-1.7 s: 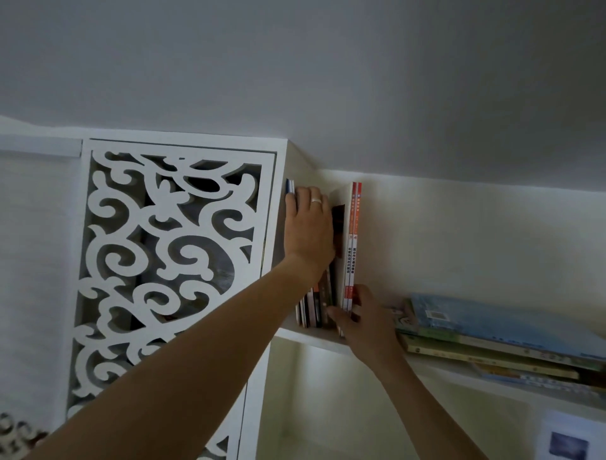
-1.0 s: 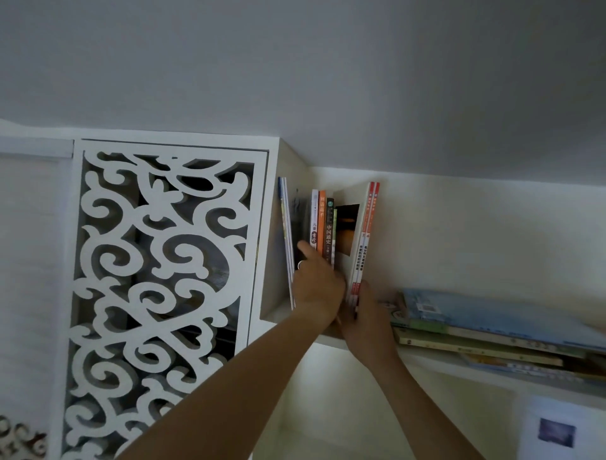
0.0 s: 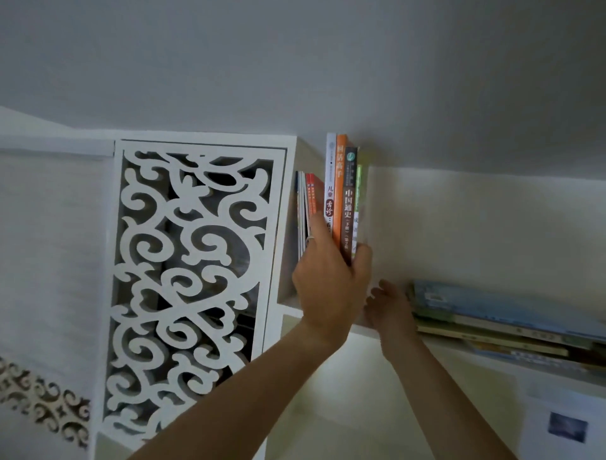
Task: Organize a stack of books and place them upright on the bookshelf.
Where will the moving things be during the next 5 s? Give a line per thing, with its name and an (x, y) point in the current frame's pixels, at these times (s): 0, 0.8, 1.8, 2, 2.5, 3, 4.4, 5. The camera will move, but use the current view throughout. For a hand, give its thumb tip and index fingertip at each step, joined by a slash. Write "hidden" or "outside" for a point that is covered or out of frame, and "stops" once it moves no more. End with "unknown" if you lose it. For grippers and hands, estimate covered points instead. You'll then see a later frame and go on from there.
bunch of white, orange, dark and green books: (344, 201) (328, 237) stops
thin blue book with brown backing: (507, 309) (517, 313) (367, 208) (349, 210) (346, 224) stops
green and white book: (502, 327) (502, 327) (502, 327) (502, 327) (502, 327) (498, 318) (351, 227) (351, 227)
small teal patterned book: (400, 304) (400, 304) (400, 304) (400, 304) (400, 304) (400, 304) (400, 304) (425, 295)
left hand: (359, 234)/(327, 211) (357, 259)/(353, 246) (359, 255)/(355, 232) (361, 255)/(343, 224) (352, 256)/(360, 236) (359, 265)/(357, 261) (371, 267)/(364, 231) (374, 276)/(366, 260)
right hand: (372, 293)/(374, 281) (443, 326)/(449, 296) (373, 213)/(377, 219) (349, 212)/(341, 222) (390, 297)/(401, 283) (438, 318)/(442, 297) (366, 253)/(359, 251) (447, 312)/(439, 297)

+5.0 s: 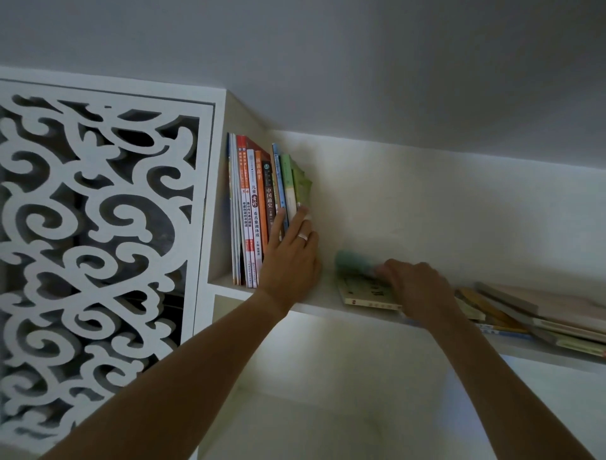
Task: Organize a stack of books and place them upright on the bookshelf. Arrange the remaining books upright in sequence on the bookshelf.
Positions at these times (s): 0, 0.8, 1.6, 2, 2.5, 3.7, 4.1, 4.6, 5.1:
small teal patterned book: (365, 268) (304, 201) stops
pale yellow and blue-spined book bunch: (393, 298) (393, 298) (426, 302) (408, 283) (382, 237) (318, 231) (317, 227) (315, 207) (323, 230)
left hand: (316, 250)/(309, 234) (321, 252)/(315, 241) (316, 263)/(317, 245) (316, 262)/(316, 247) (319, 259)/(319, 241) (317, 250)/(319, 209) (322, 248)/(316, 210) (325, 255)/(321, 223) (445, 289)/(444, 279)
right hand: (385, 284)/(379, 270) (328, 275)/(335, 262) (414, 316)/(404, 290) (419, 303)/(400, 270) (396, 261)/(399, 251) (310, 289)/(322, 238) (298, 290)/(322, 236) (307, 290)/(323, 250) (472, 314)/(482, 284)

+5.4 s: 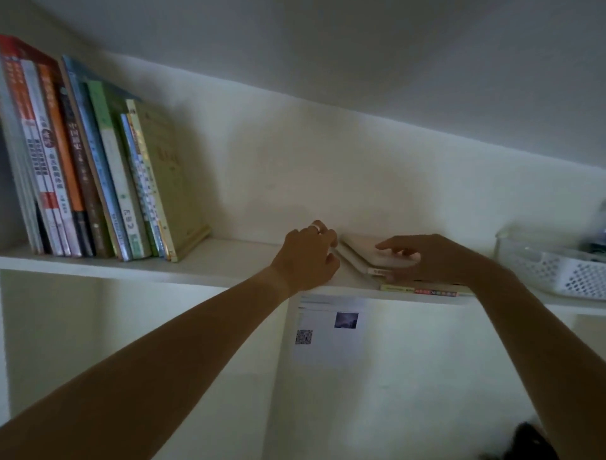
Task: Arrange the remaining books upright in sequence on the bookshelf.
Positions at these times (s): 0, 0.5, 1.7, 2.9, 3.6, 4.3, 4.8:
pair of beige books: (393, 257) (376, 242) (128, 136) (130, 151) stops
yellow book with multicolored spine: (424, 289) (424, 289) (424, 289) (252, 247) outside outside (11, 116)
left hand: (331, 253)/(332, 243) (309, 230)/(310, 227) (193, 179)/(189, 132) (245, 206)/(255, 200) (173, 213)/(163, 167) (177, 214)/(164, 167) (160, 211)/(152, 172)
right hand: (384, 281)/(377, 250) (382, 254)/(385, 230) (163, 243)/(195, 208) (293, 259)/(281, 251) (164, 143)/(167, 127) (159, 226)/(193, 179) (177, 214)/(192, 186)

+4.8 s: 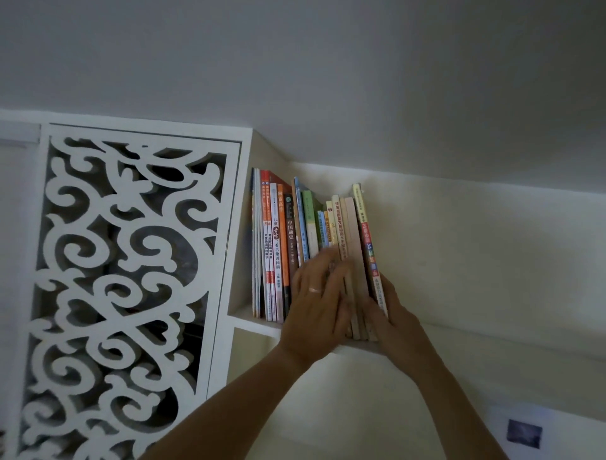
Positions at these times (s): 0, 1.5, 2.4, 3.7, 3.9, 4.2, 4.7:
bunch of white, orange, dark and green books: (285, 251) (285, 251) (291, 257) (327, 253) (325, 249) (341, 252) (305, 247)
thin blue book with brown backing: (302, 232) (302, 232) (309, 256) (344, 250) (341, 250) (358, 257) (325, 255)
green and white book: (312, 232) (312, 232) (323, 263) (353, 257) (350, 257) (367, 261) (340, 264)
small teal patterned book: (322, 230) (322, 230) (334, 272) (360, 272) (359, 271) (377, 277) (356, 277)
pale yellow and blue-spined book bunch: (331, 228) (331, 228) (347, 272) (373, 274) (371, 272) (389, 276) (371, 279)
pair of beige books: (351, 266) (351, 266) (360, 268) (392, 269) (390, 268) (407, 272) (387, 275)
yellow book with multicolored spine: (370, 254) (394, 253) (388, 254) (416, 259) (413, 259) (429, 260) (399, 254)
left hand: (349, 290)/(346, 257) (299, 258)/(285, 256) (280, 251)/(265, 245) (357, 279)/(329, 251) (354, 276)/(328, 250) (372, 277)/(345, 253) (353, 269)/(302, 249)
right hand: (364, 293)/(369, 267) (388, 301)/(397, 267) (386, 300)/(392, 273) (376, 301)/(403, 261) (376, 300)/(397, 261) (398, 302)/(418, 263) (399, 288)/(401, 266)

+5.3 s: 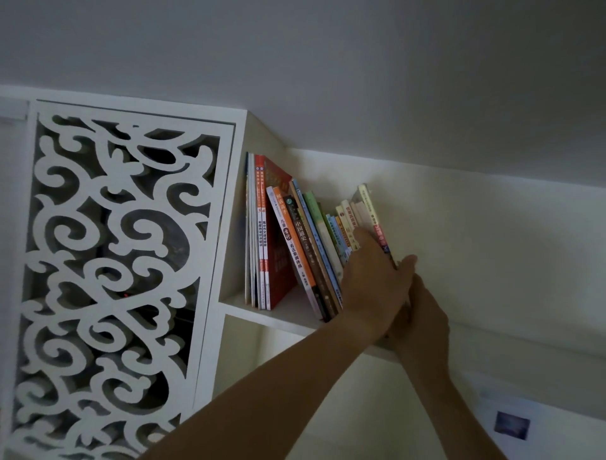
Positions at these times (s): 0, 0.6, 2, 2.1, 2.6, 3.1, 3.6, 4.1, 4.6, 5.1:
bunch of white, orange, dark and green books: (303, 253) (303, 253) (303, 253) (303, 253) (323, 245) (344, 237) (332, 241) (324, 244) (308, 249) (308, 249)
thin blue book with brown backing: (319, 247) (319, 247) (319, 247) (319, 247) (319, 247) (364, 225) (353, 229) (342, 232) (332, 256) (332, 256)
green and white book: (328, 242) (328, 242) (328, 242) (328, 242) (328, 242) (368, 223) (359, 231) (347, 228) (343, 261) (343, 261)
small teal patterned book: (338, 237) (338, 237) (338, 237) (338, 237) (338, 237) (377, 231) (366, 234) (356, 237) (356, 267) (356, 267)
pale yellow and blue-spined book bunch: (348, 232) (348, 232) (348, 232) (348, 232) (348, 232) (400, 274) (392, 273) (383, 269) (362, 264) (362, 264)
pair of beige books: (358, 220) (358, 220) (358, 220) (358, 220) (358, 220) (418, 275) (410, 274) (402, 275) (380, 256) (388, 267)
yellow book with multicolored spine: (382, 239) (395, 250) (203, 203) (199, 204) (236, 205) (261, 208) (281, 224) (281, 226) (269, 216) (271, 231)
left hand: (409, 250)/(371, 232) (408, 268)/(372, 226) (209, 218)/(205, 176) (207, 217)/(205, 177) (228, 222)/(231, 184) (240, 216)/(240, 178) (283, 227)/(276, 196) (304, 218)/(284, 186) (320, 243)/(280, 208) (308, 230)/(279, 199)
right hand: (389, 297)/(397, 278) (384, 317)/(410, 276) (288, 283)/(373, 233) (283, 280)/(367, 231) (305, 253)/(362, 225) (329, 242)/(408, 224) (321, 256)/(397, 226) (315, 264)/(383, 230) (337, 290)/(393, 226) (372, 304)/(401, 274)

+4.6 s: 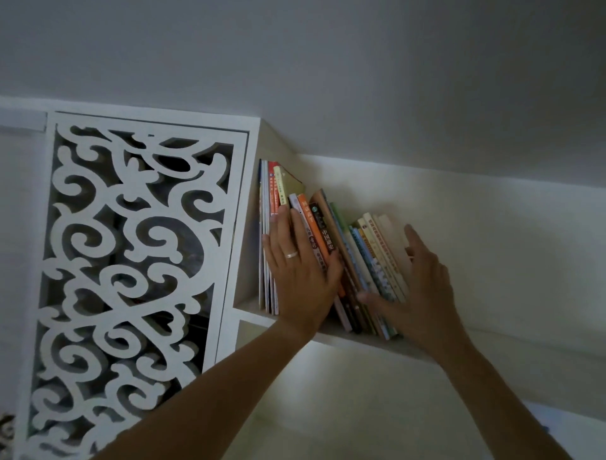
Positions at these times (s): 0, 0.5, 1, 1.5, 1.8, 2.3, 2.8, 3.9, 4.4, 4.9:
bunch of white, orange, dark and green books: (324, 251) (324, 251) (315, 234) (309, 215) stops
thin blue book with brown backing: (347, 261) (347, 261) (330, 212) (324, 212) (325, 217) (325, 217) (325, 217) (334, 243) (335, 253) (330, 258)
green and white book: (358, 264) (358, 264) (365, 275) (349, 259) (345, 245) stops
pair of beige books: (396, 261) (402, 272) (401, 265) (388, 257) stops
yellow book with multicolored spine: (286, 223) (288, 238) stops
left hand: (334, 248)/(294, 214) (322, 235)/(293, 205) (378, 275)/(348, 231) (359, 266)/(328, 228) (347, 266)/(327, 231) (338, 265)/(327, 234) (322, 241)/(283, 200) (350, 243)/(311, 225) (351, 254)/(335, 234) (341, 260)/(322, 225)
right hand: (353, 295)/(408, 231) (388, 310)/(415, 279) (387, 305)/(418, 289) (369, 296)/(403, 292) (371, 297)/(406, 295) (384, 289)/(405, 285) (353, 313)/(406, 261) (361, 307)/(404, 268) (359, 308)/(407, 271) (359, 309)/(405, 275)

